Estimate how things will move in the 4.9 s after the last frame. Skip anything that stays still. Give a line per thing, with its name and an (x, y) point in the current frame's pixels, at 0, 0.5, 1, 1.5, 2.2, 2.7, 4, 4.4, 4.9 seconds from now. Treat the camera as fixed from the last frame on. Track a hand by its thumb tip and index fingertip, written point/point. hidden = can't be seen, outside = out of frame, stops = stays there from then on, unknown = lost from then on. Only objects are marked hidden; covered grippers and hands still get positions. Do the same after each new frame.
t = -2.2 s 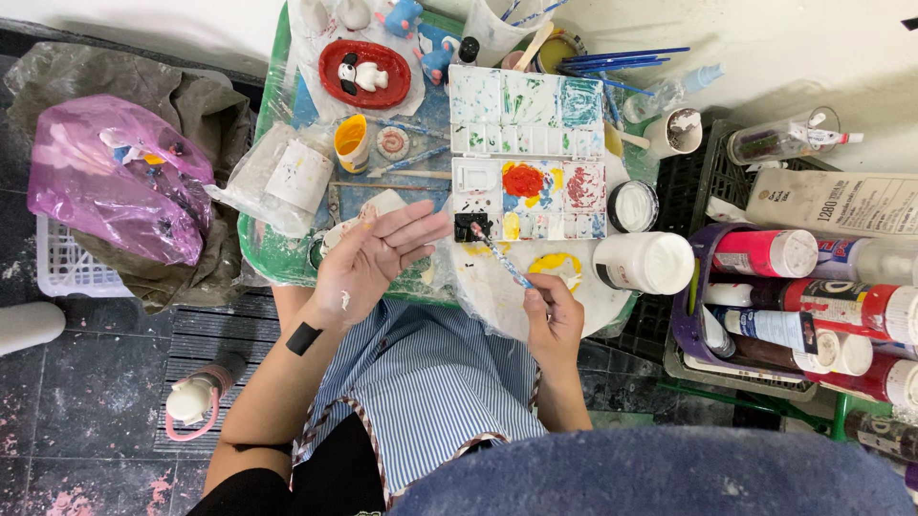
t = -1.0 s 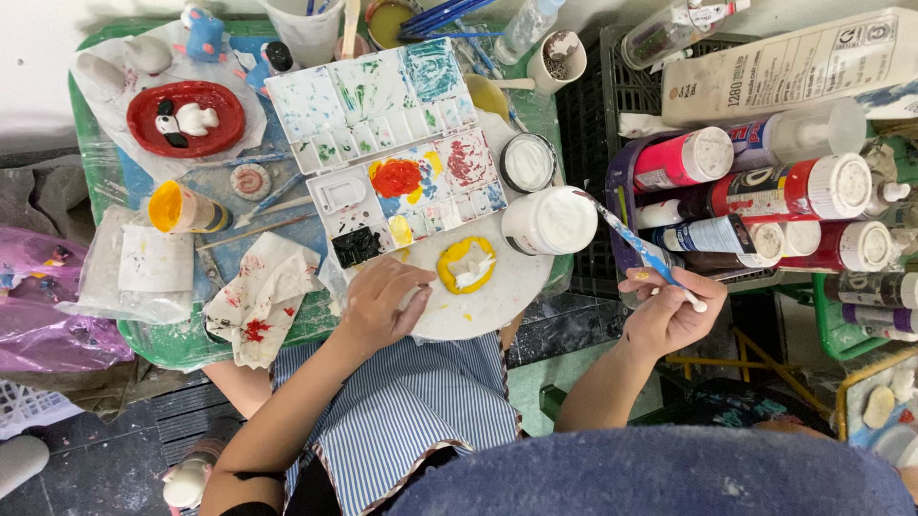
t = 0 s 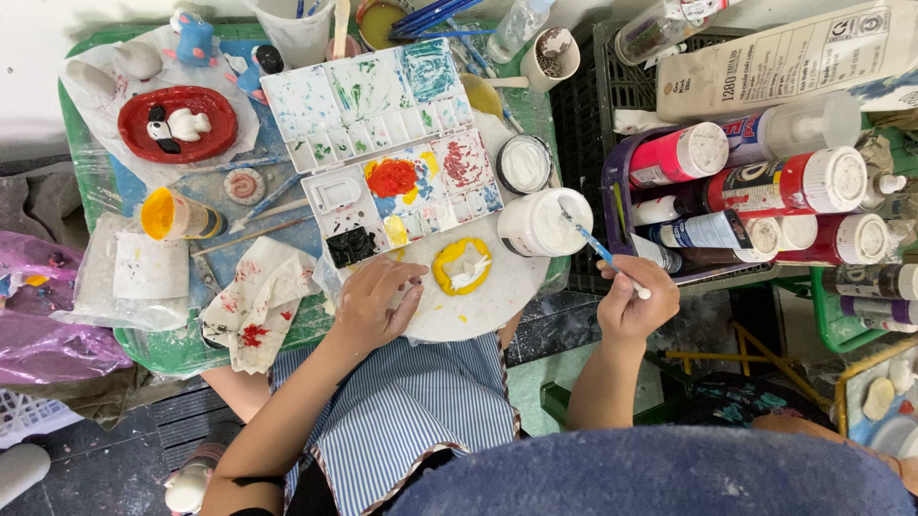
blue paint-spattered brush: (602, 252) (618, 248) (645, 247) (486, 243) (458, 220) (459, 217) (457, 241) (447, 238) (457, 241)
left hand: (419, 285)/(419, 270) (418, 285)/(418, 270) (414, 287)/(414, 275) (362, 287)/(355, 275) (355, 283)/(347, 268) (363, 286)/(363, 254) (355, 234)/(436, 221) (358, 230)/(437, 220) (363, 225)/(439, 221)
right hand: (622, 269)/(626, 257) (661, 262)/(649, 255) (695, 269)/(680, 257) (498, 264)/(514, 259) (471, 239)/(479, 235) (485, 254)/(484, 245) (464, 271)/(459, 267) stops

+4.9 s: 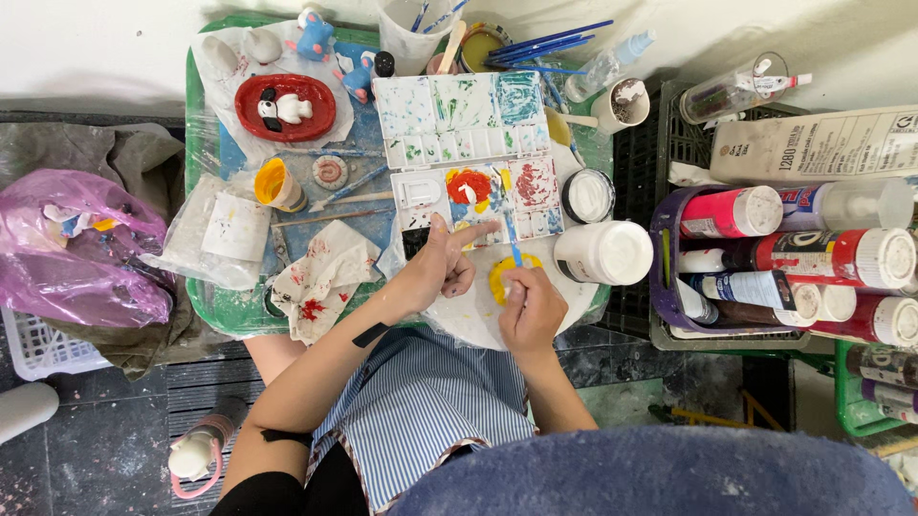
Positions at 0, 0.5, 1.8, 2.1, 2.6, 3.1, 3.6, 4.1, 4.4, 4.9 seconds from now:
blue paint-spattered brush: (515, 248) (509, 243) (497, 250) (523, 249) (521, 247) (505, 245) (500, 247) (516, 245) (529, 254) (514, 268)
cut-open yellow paint tube: (280, 186) (280, 186) (280, 186) (280, 186) (280, 186) (280, 186) (280, 186) (280, 186) (280, 186) (309, 204)
left hand: (435, 217)/(495, 228) (436, 219)/(493, 227) (439, 218)/(486, 227) (435, 217)/(494, 228) (437, 216)/(492, 228) (431, 219)/(483, 225) (443, 218)/(489, 224) (323, 222)/(322, 202) (309, 207)/(239, 171) (318, 224)/(301, 179)
right hand: (511, 276)/(507, 271) (515, 277)/(508, 273) (505, 275)/(499, 273) (521, 279)/(515, 275) (520, 280)/(513, 276) (516, 276)/(508, 272) (511, 276)/(505, 274) (517, 277)/(516, 272) (547, 297)/(539, 278) (547, 296)/(537, 277)

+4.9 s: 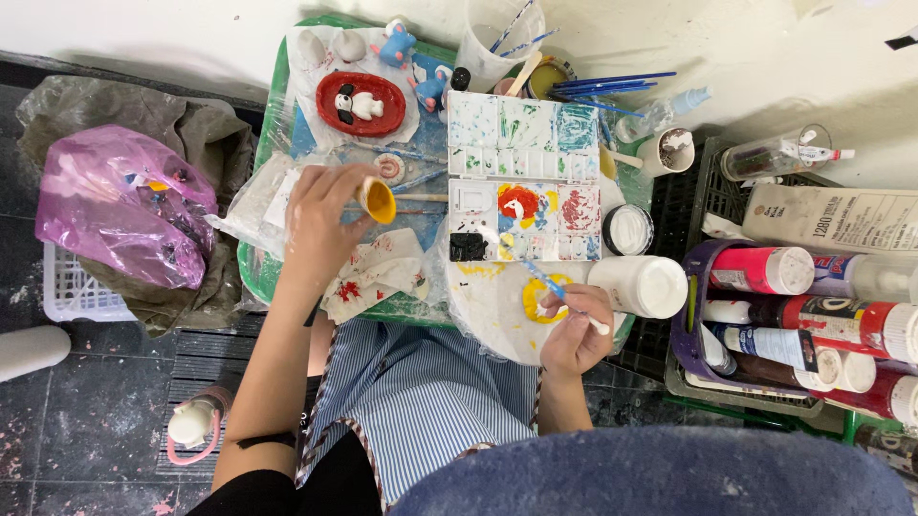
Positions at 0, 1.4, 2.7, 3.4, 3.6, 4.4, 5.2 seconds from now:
blue paint-spattered brush: (552, 285) (461, 269) (461, 263) (526, 268) (541, 265) (594, 276) (478, 296)
cut-open yellow paint tube: (373, 195) (428, 230) (433, 230) (410, 211) (414, 214) (417, 223) (421, 227)
left hand: (374, 215)/(370, 171) (425, 247)/(439, 204) (424, 246)/(440, 203) (407, 231)/(411, 181) (406, 234)/(413, 187) (415, 235)/(421, 192) (412, 239)/(425, 200)
right hand: (581, 316)/(573, 298) (465, 268)/(452, 247) (462, 267)/(462, 257) (565, 290)/(564, 282) (587, 287)/(584, 279) (628, 309)/(632, 298) (499, 329)/(501, 320)

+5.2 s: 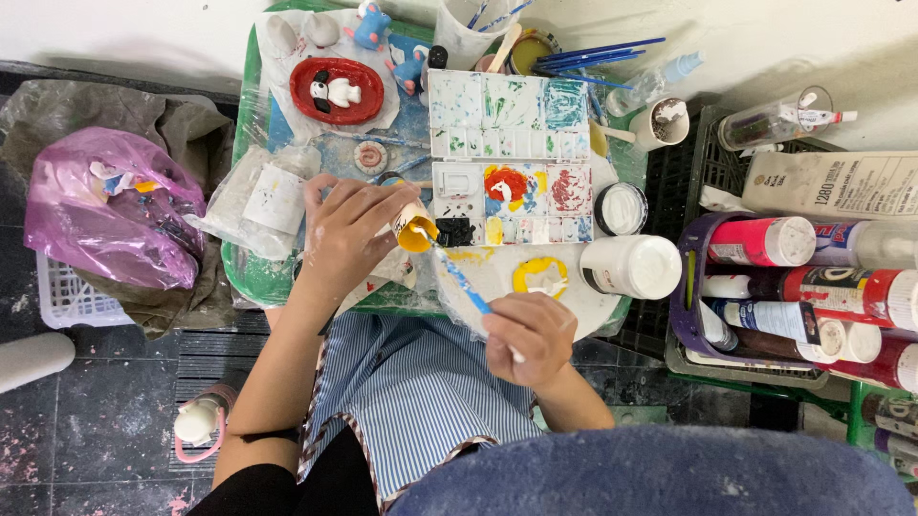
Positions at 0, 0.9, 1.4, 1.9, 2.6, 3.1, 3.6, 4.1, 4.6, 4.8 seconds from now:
blue paint-spattered brush: (469, 290) (435, 257) (437, 256) (445, 260) (477, 260) (528, 255) (523, 239) (511, 232) (475, 232) (476, 231)
cut-open yellow paint tube: (409, 219) (417, 223) (420, 226) (420, 224) (414, 217) (400, 216) (401, 224) (425, 230) stops
paint-stained tissue: (379, 275) (379, 275) (379, 275) (379, 275) (379, 275) (379, 275) (379, 275) (355, 271) stops
left hand: (400, 232)/(411, 191) (405, 233)/(420, 196) (408, 236)/(426, 198) (411, 234)/(424, 195) (408, 232)/(419, 185) (413, 232)/(411, 179) (428, 251)/(416, 194) (441, 264)/(424, 203) (451, 271)/(430, 210) (450, 271)/(426, 202)
right hand: (492, 323)/(494, 313) (450, 274)/(436, 260) (455, 275)/(436, 255) (458, 278)/(450, 263) (502, 274)/(501, 265) (584, 278)/(576, 267) (579, 256)/(568, 247) (555, 248)/(544, 237) (519, 247)/(509, 241) (518, 247)/(507, 239)

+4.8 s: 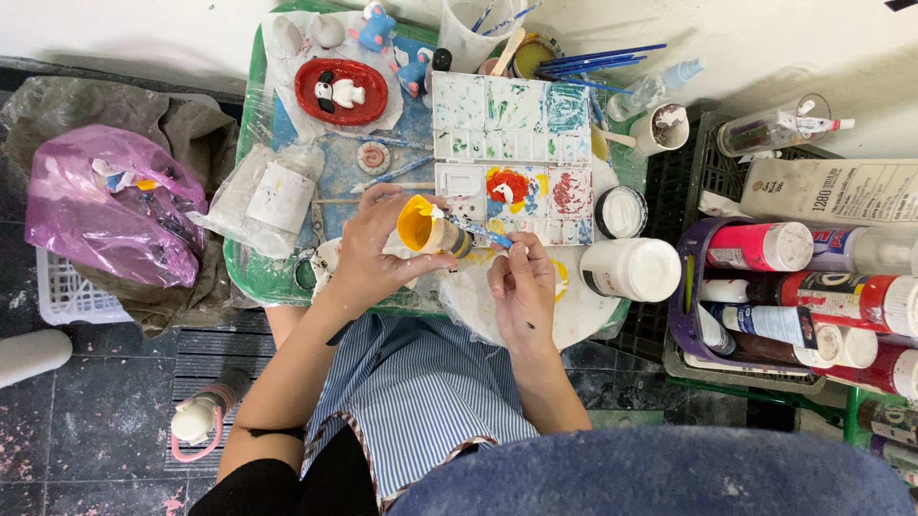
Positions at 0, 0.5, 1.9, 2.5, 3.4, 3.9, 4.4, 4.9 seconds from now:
blue paint-spattered brush: (479, 231) (471, 240) (542, 225) (540, 231) (547, 230) (545, 233) (549, 232) (543, 239)
cut-open yellow paint tube: (432, 231) (429, 230) (348, 146) stops
left hand: (453, 270)/(430, 202) (454, 270)/(435, 209) (362, 167)/(336, 129) (442, 242)/(411, 184) (458, 259)/(434, 198) stops
right hand: (520, 247)/(510, 239) (509, 256)/(500, 248) (563, 246)/(560, 236) (567, 249)/(562, 237) (570, 252)/(563, 240) stops

